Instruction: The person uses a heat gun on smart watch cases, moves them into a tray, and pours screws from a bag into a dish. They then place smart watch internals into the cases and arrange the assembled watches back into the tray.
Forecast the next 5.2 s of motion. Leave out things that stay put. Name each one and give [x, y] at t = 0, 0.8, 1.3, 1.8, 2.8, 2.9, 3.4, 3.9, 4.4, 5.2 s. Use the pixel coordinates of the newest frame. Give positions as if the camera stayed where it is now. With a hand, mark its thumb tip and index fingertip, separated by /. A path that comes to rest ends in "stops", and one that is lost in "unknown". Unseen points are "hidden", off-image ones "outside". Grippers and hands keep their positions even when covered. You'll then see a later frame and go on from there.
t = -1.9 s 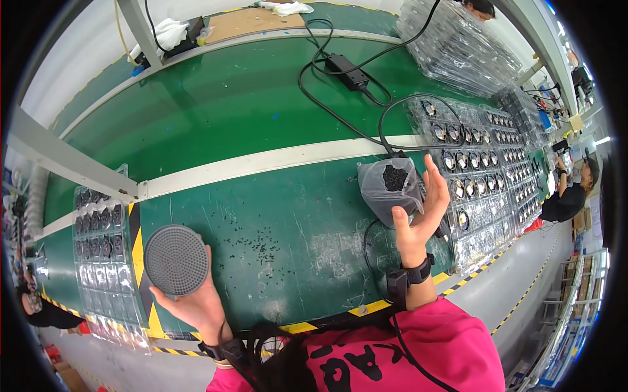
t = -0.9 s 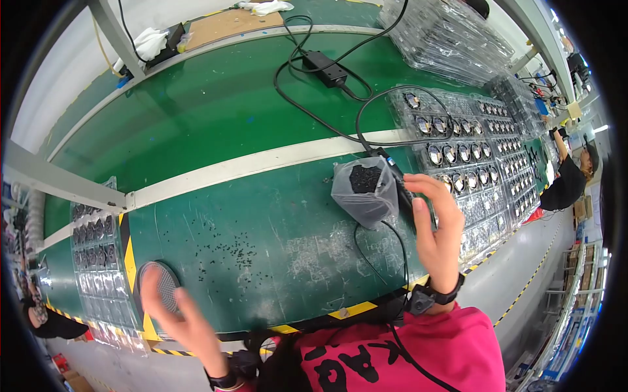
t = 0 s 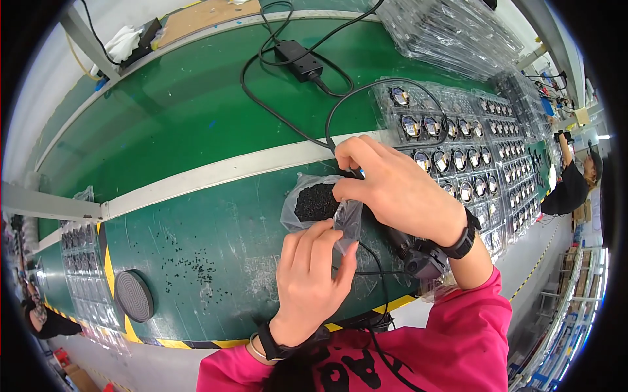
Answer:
clear bag full of black screws: [320, 208] [327, 204] [336, 207] [338, 206] [338, 206] [338, 206] [326, 207] [330, 203] [317, 210] [331, 203]
left hand: [345, 245]/[338, 234] [351, 242]/[346, 233] [332, 254]/[328, 239] [234, 289]/[220, 274] [316, 313]/[326, 294] [330, 318]/[342, 302] [336, 311]/[338, 304] [375, 342]/[373, 336] [349, 340]/[349, 334] [208, 312]/[207, 308]
right hand: [362, 197]/[349, 193] [376, 186]/[365, 185] [382, 193]/[367, 187] [263, 258]/[262, 214] [156, 314]/[135, 281] [181, 279]/[162, 242] [322, 190]/[339, 161] [327, 169]/[336, 166] [317, 181]/[329, 149] [170, 128]/[172, 124]

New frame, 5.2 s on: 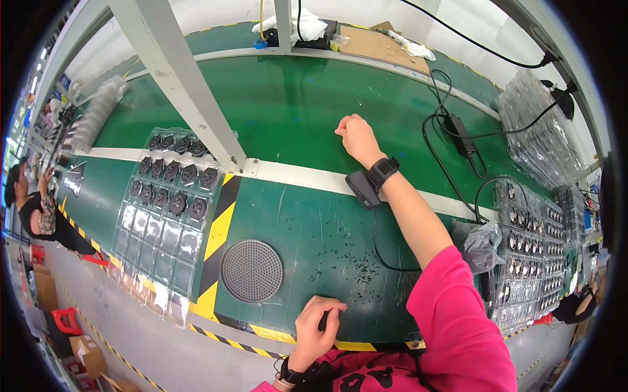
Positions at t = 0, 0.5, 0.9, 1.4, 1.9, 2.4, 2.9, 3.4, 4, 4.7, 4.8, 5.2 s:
bunch of loose black screws: [358, 269] [358, 269] [358, 269] [358, 269] [358, 269] [358, 269] [358, 292] [354, 295] hidden hidden hidden hidden
left hand: [335, 310]/[340, 306] [334, 309]/[340, 307] [331, 305]/[338, 303] [325, 299]/[331, 297] [287, 297]/[286, 290] [322, 268]/[311, 247] [342, 261]/[333, 233] [326, 300]/[331, 278] [335, 321]/[366, 329] [328, 319]/[352, 323] [331, 316]/[356, 320] [321, 309]/[351, 314]
right hand: [341, 130]/[343, 128] [287, 183]/[279, 176] [265, 118]/[270, 116] [312, 211]/[313, 207] [290, 232]/[305, 247] [341, 176]/[342, 202] [354, 257]/[371, 279] [372, 249]/[366, 275] [351, 273]/[350, 296] [329, 355]/[332, 361] [323, 360]/[329, 366] [315, 307]/[320, 323]

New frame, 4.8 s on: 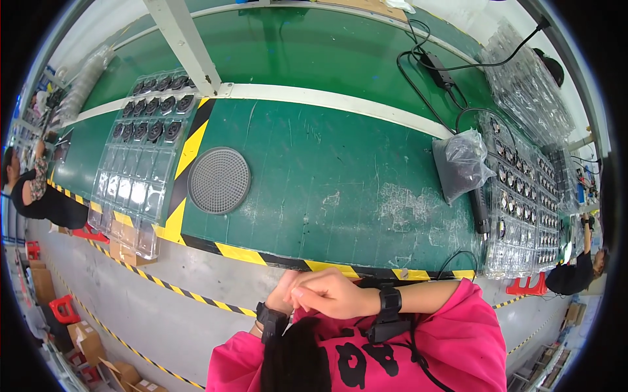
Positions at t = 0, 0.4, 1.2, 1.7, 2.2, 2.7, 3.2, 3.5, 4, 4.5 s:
bunch of loose black screws: hidden hidden [300, 305] hidden hidden hidden [390, 208] [402, 201] [405, 196] [408, 190]
left hand: [308, 246]/[336, 253] [298, 243]/[331, 249] [295, 281]/[315, 298] [350, 227]/[351, 204] [402, 213]/[409, 192] [412, 217]/[422, 183] [372, 180]/[366, 173] [294, 139]/[289, 134] [333, 151]/[327, 150] [349, 160]/[348, 156]
right hand: [296, 290]/[305, 300] [283, 220]/[292, 244] [357, 198]/[344, 228] [365, 204]/[333, 191] [385, 191]/[355, 173] [397, 190]/[370, 168] [385, 184]/[359, 171] [395, 183]/[379, 167] [403, 179]/[391, 166] [405, 173]/[389, 158]

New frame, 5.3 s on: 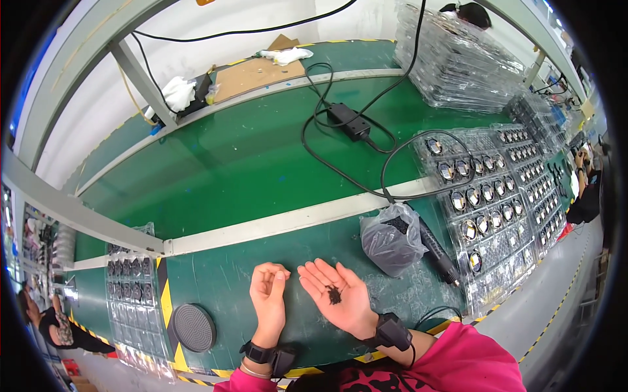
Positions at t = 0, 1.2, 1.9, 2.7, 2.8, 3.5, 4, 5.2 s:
clear bag full of black screws: [392, 240] [390, 249] [388, 249] [389, 249] [389, 249] [394, 242] [390, 237] [378, 252]
bunch of loose black screws: [334, 294] [419, 202] [403, 209] hidden hidden hidden hidden hidden
left hand: [278, 271]/[275, 268] [372, 233]/[375, 230] [367, 227]/[381, 226] [378, 229]/[383, 227] [376, 226]/[381, 225] [380, 227]/[381, 221] [381, 219]/[385, 202] [333, 208]/[352, 215]
right hand: [340, 264]/[317, 260] [427, 165]/[401, 157] [421, 165]/[388, 174] [421, 177]/[377, 165] [418, 180]/[379, 161] [448, 164]/[414, 148] [404, 233]/[410, 200] [391, 240]/[388, 231]

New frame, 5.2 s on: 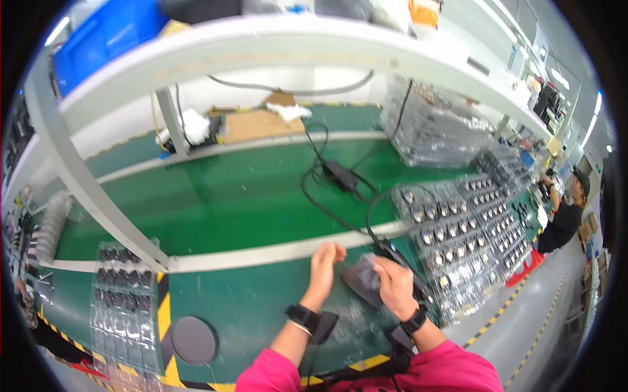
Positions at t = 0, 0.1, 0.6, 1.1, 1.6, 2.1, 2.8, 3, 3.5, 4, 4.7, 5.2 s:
round grey perforated dish: [193, 340] [193, 340] [193, 340] [193, 340] [193, 340] [193, 340] [193, 340] [196, 336] [229, 323] [299, 303] stops
clear bag full of black screws: [365, 279] [367, 281] [418, 68] outside outside outside outside outside outside outside hidden hidden
clear screw bag with white label: hidden hidden hidden hidden hidden hidden hidden hidden [414, 0] [448, 153] [266, 327] [278, 321]
left hand: [329, 244]/[343, 251] [337, 248]/[348, 255] [331, 240]/[342, 243] [336, 243]/[345, 247] [341, 245]/[349, 250] [339, 248]/[346, 253] [243, 310]/[239, 295] [219, 349]/[201, 337] [247, 342]/[237, 327] [330, 319]/[328, 295] [293, 311]/[311, 303] [312, 312]/[338, 309]
right hand: [377, 267]/[374, 260] [381, 265]/[377, 260] [437, 0]/[435, 34] outside outside outside outside outside [423, 6]/[421, 8] [492, 183]/[481, 181] [395, 366]/[371, 355] [375, 326]/[359, 313]

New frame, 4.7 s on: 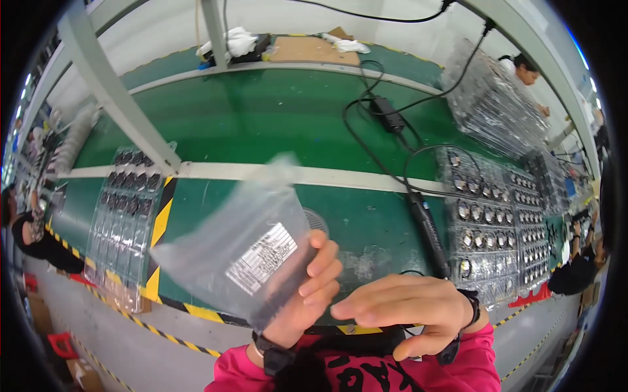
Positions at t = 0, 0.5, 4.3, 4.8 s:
clear screw bag with white label: [250, 250] [267, 247] [355, 295] [357, 292]
left hand: [288, 239]/[312, 235] [310, 246]/[341, 251] [287, 252]/[306, 259] [288, 258]/[303, 260]
right hand: [387, 350]/[362, 325] [379, 286]/[365, 264] unknown

